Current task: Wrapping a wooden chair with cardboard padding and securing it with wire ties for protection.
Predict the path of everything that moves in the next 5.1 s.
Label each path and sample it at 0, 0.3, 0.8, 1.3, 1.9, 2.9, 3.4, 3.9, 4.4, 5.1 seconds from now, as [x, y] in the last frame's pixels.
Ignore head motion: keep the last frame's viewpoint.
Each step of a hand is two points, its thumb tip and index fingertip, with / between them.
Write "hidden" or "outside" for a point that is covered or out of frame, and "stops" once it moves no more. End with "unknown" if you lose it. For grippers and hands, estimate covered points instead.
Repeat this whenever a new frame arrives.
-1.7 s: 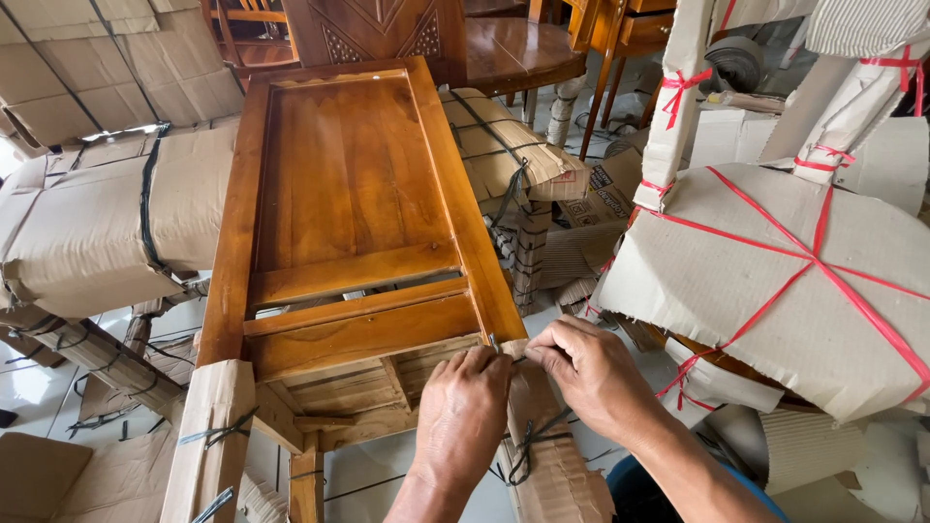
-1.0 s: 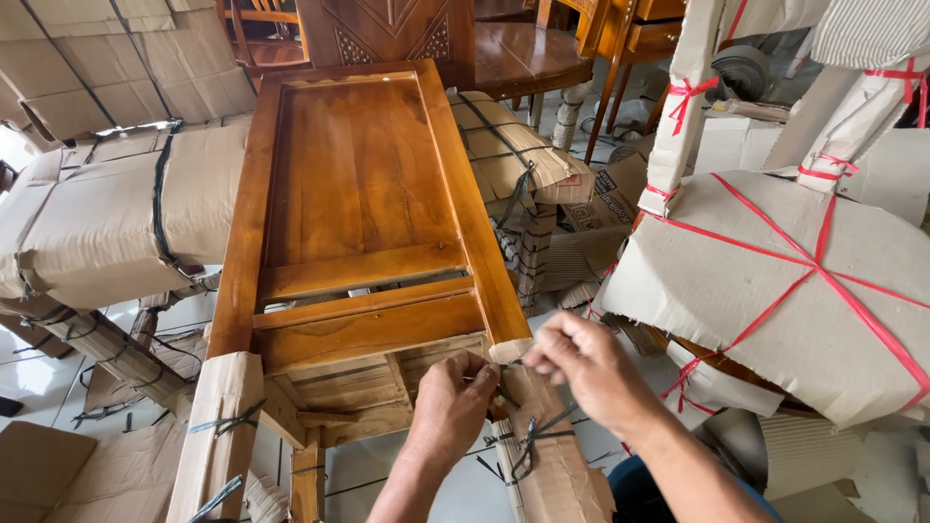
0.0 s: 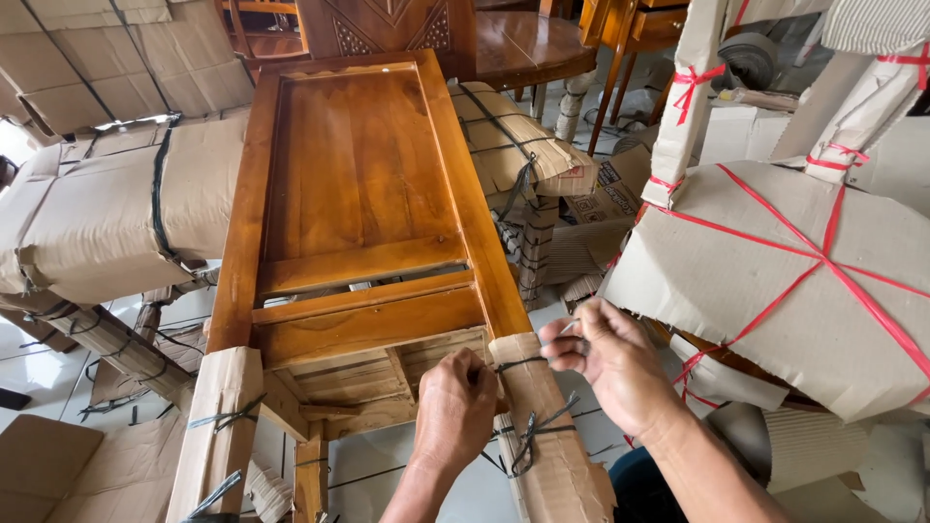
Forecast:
black tie strip: [519, 362] [501, 366] [521, 358] [537, 353] [506, 355] [522, 358] [506, 351] [477, 331] stops
left hand: [483, 377]/[491, 391] [477, 377]/[479, 393] [481, 353]/[502, 358] [500, 333]/[503, 349] [476, 344]/[485, 355] [506, 357]/[504, 362] [519, 360]/[512, 372] [501, 345]/[501, 359] [495, 349]/[482, 322] [506, 369]/[472, 319]
right hand: [587, 312]/[584, 327] [537, 324]/[529, 354] [580, 314]/[577, 331] [588, 309]/[590, 322] [531, 326]/[523, 351] [545, 300]/[546, 328] [547, 306]/[517, 290] [521, 346]/[530, 359] [518, 358]/[514, 347] [526, 367]/[508, 346]

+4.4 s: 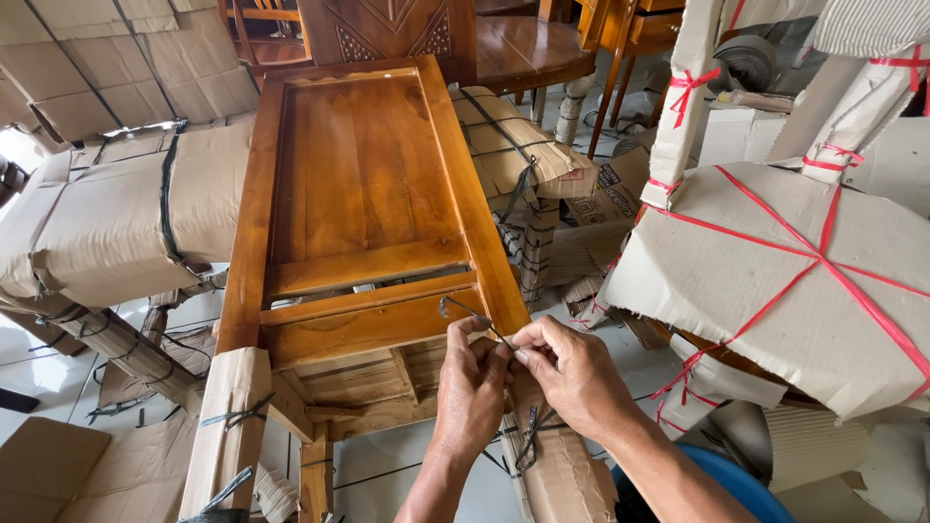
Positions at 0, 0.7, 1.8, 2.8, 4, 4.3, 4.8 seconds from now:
black tie strip: [494, 333] [489, 331] [490, 337] [521, 359] stops
left hand: [500, 350]/[488, 323] [511, 370]/[478, 320] [516, 370]/[513, 355] [497, 389]/[493, 385] [505, 371]/[509, 371] [503, 369]/[511, 380] [491, 361]/[506, 361]
right hand: [523, 359]/[519, 348] [531, 368]/[513, 347] [528, 352]/[523, 354] [547, 349]/[550, 354] [549, 350]/[549, 358] [548, 349]/[551, 359] [541, 351]/[546, 357]

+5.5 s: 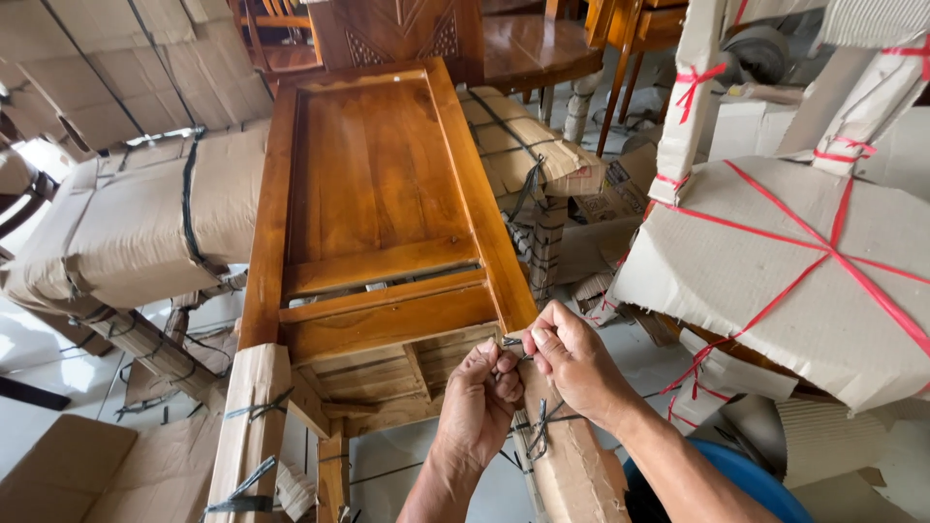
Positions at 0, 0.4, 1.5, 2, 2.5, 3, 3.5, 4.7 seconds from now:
varnished wooden chair: [389, 308] [389, 308] [394, 315] [418, 326] [412, 324] [410, 324] [414, 327] [394, 318]
left hand: [490, 344]/[497, 354] [398, 330]/[387, 333] outside/[208, 521] outside/[262, 499] [279, 521]/[276, 511] outside outside outside
right hand: [534, 333]/[536, 343] [573, 344]/[557, 329] [549, 407]/[562, 370] [589, 410]/[599, 372] [589, 404]/[590, 371] [591, 410]/[572, 400] [599, 412]/[560, 420] [596, 413]/[575, 424]

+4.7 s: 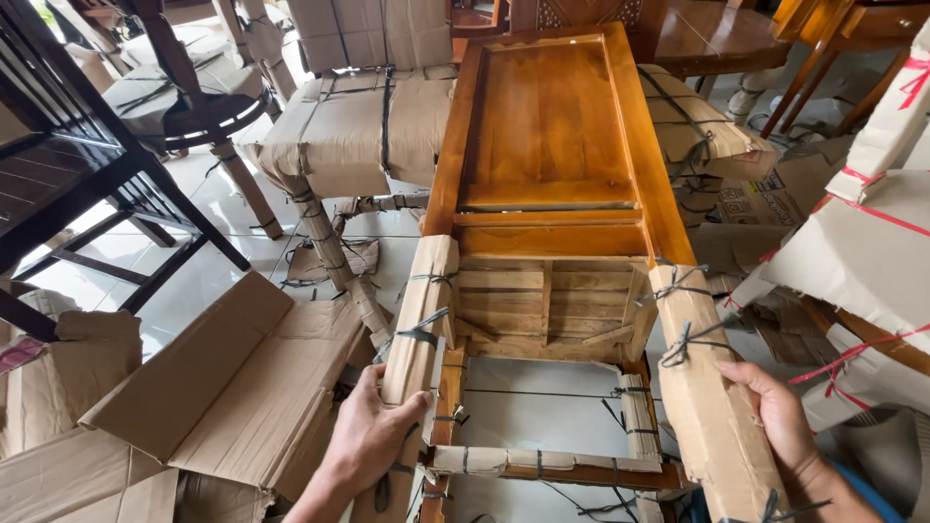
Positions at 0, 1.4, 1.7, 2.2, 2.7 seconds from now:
varnished wooden chair: [549, 247] [547, 242] [541, 245] [532, 245] [520, 260]
left hand: [425, 400]/[395, 371] [399, 420]/[369, 390] [380, 418]/[359, 381] [361, 428]/[339, 385] [329, 424]/[319, 392]
right hand: [733, 369]/[703, 379] [723, 357]/[687, 334] [694, 369]/[661, 314] [648, 387]/[622, 312] [545, 406]/[552, 309]

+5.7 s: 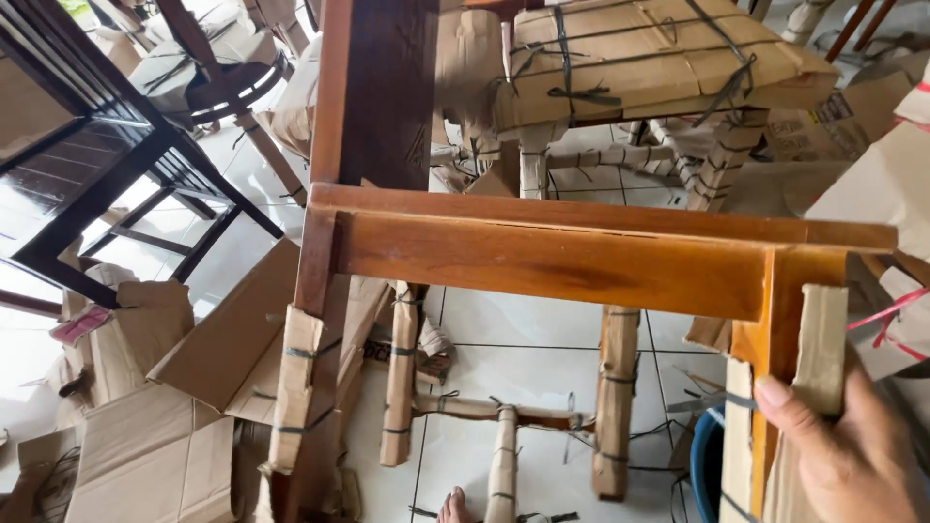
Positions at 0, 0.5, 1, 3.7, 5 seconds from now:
varnished wooden chair: [538, 269] [553, 270] [558, 276] [576, 218] [522, 226]
right hand: [775, 396]/[783, 338] [825, 369]/[828, 304] [822, 369]/[842, 283] outside outside

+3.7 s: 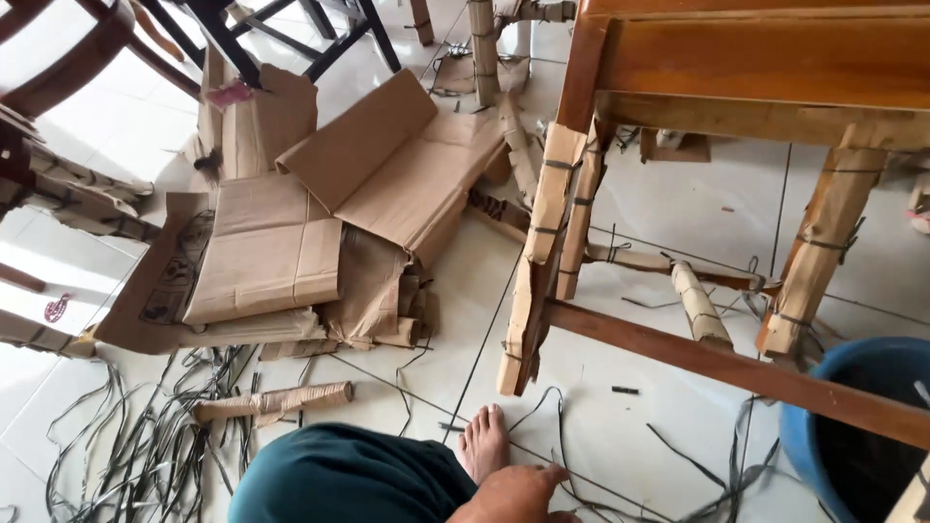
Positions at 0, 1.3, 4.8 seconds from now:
varnished wooden chair: [756, 102] [688, 98] hidden
left hand: outside/[568, 487] [356, 325]/[357, 326] [373, 150]/[418, 139]
right hand: [481, 436]/[475, 427] [464, 421]/[455, 424] unknown

